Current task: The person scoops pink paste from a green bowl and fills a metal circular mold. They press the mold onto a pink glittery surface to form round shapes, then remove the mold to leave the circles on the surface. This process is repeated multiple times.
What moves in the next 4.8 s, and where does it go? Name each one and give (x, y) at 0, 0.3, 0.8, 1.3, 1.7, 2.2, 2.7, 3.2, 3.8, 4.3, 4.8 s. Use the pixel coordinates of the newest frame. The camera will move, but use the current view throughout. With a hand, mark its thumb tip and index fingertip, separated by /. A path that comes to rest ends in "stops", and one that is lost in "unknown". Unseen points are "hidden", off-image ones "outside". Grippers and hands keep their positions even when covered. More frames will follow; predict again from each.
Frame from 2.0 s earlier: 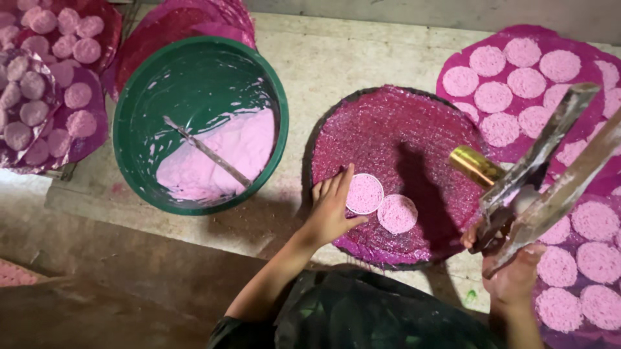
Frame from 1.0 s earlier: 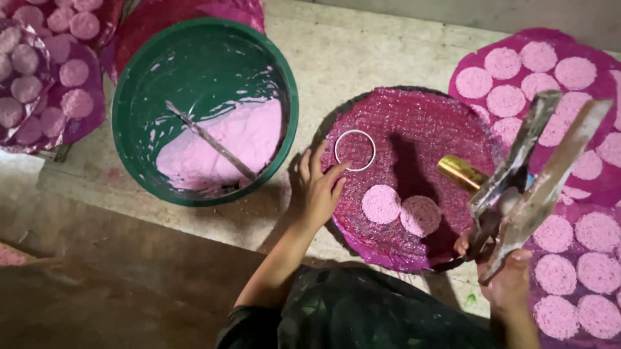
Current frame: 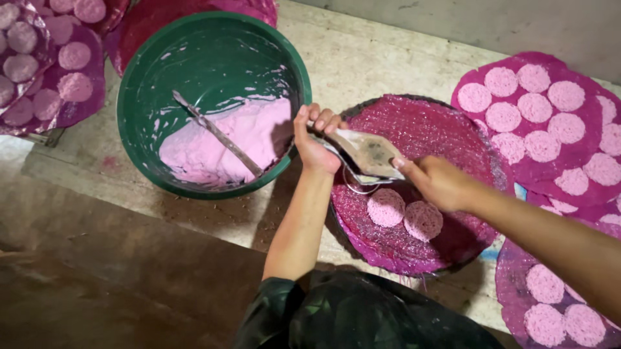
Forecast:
metal hand press with brass cylinder: (369, 157) (373, 161) (362, 155) (403, 117) (294, 323) (68, 209) (109, 133) (112, 126) (116, 126) (103, 116) (118, 144)
long paste spatula: (217, 134) (217, 134) (217, 134) (217, 134) (217, 134) (217, 134) (228, 119) (267, 123) (240, 158) (251, 121) (266, 131)
left hand: (303, 109)/(312, 121) (311, 118)/(318, 130) (306, 106)/(311, 120) (360, 144)/(369, 117) (286, 328)/(325, 300) (108, 222)/(122, 220) (132, 151)/(134, 140) (132, 129)/(123, 128) (136, 128)/(126, 123) (111, 114)/(103, 91) (133, 155)/(127, 129)
right hand: (399, 161)/(419, 189) (401, 164)/(422, 190) (391, 160)/(400, 173) (433, 146)/(436, 144) outside/(315, 272) (162, 226)/(172, 195) (200, 125)/(200, 115) (255, 129)/(259, 127) (219, 174)/(204, 158) (222, 135)/(224, 122) (149, 156)/(143, 144)

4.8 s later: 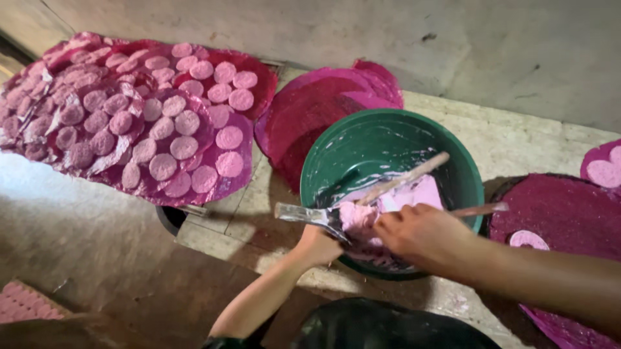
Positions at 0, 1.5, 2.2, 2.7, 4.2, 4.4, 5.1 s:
metal hand press with brass cylinder: (344, 215) (339, 204) (326, 203) (314, 180) (338, 165) (298, 153) (596, 329)
long paste spatula: (456, 212) (441, 219) (452, 210) (393, 172) (412, 191) (403, 228) (401, 239)
left hand: (357, 226)/(355, 203) (348, 216)/(345, 183) (322, 193)/(333, 174) (337, 183)/(325, 167) (348, 165)/(317, 125) (326, 170)/(304, 144) (547, 328)/(549, 308)
right hand: (405, 231)/(393, 219) (414, 233)/(403, 218) (452, 228)/(427, 206) (417, 203)/(405, 176) (445, 212)/(423, 202) (436, 241)/(413, 223) outside

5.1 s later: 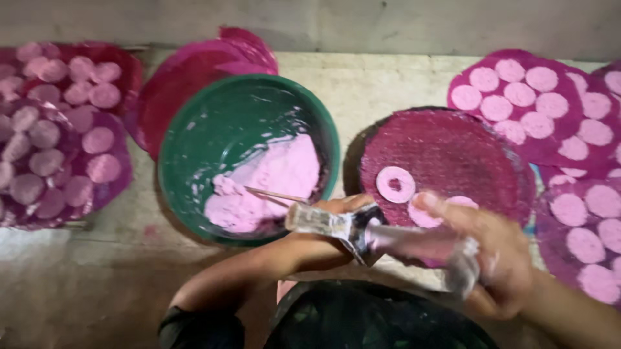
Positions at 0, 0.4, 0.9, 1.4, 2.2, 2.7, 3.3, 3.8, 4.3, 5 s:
metal hand press with brass cylinder: (378, 236) (458, 227) (459, 180) (432, 159) (477, 156) (537, 185) (560, 185) (540, 190) (546, 194) (469, 211)
white ring mold: (395, 184) (395, 184) (395, 184) (395, 184) (433, 179) (449, 179) (541, 126) (541, 126) (444, 177) (419, 206)
left hand: (372, 244)/(374, 225) (460, 235)/(459, 223) (381, 130)/(411, 102) (359, 116)/(374, 110) (391, 197)/(387, 165) (405, 216)/(391, 167) (371, 152)/(363, 137) (398, 224)/(383, 194) (408, 223)/(409, 205) (379, 159)/(409, 146)
right hand: (461, 259)/(496, 223) (512, 230)/(503, 174) (509, 175)/(477, 204) (466, 164)/(466, 197) (520, 181)/(473, 179) (587, 234)/(516, 197) (573, 250)/(532, 213) (550, 248)/(527, 220) (562, 252)/(518, 218) (504, 211)/(484, 248)

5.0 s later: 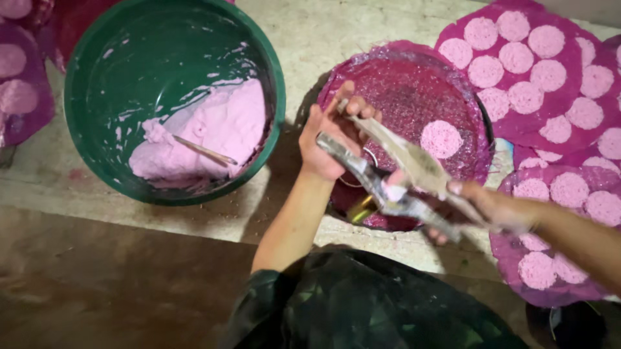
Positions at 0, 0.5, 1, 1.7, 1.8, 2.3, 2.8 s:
metal hand press with brass cylinder: (406, 179) (375, 148) (374, 135) (378, 135) (379, 134) (435, 123) (479, 131)
white ring mold: (356, 169) (356, 169) (356, 169) (356, 169) (356, 169) (357, 165) (352, 125)
left hand: (306, 108)/(347, 94) (281, 96)/(297, 101) (290, 72)/(304, 84) (294, 76)/(309, 86) (294, 75)/(310, 85) (353, 179)/(349, 120) (350, 150)/(345, 94)
right hand: (445, 181)/(420, 216) (408, 156)/(423, 192) (403, 152)/(405, 166) (406, 149)/(415, 176) (403, 147)/(405, 158) (486, 163)/(440, 173) (525, 174)/(463, 161)

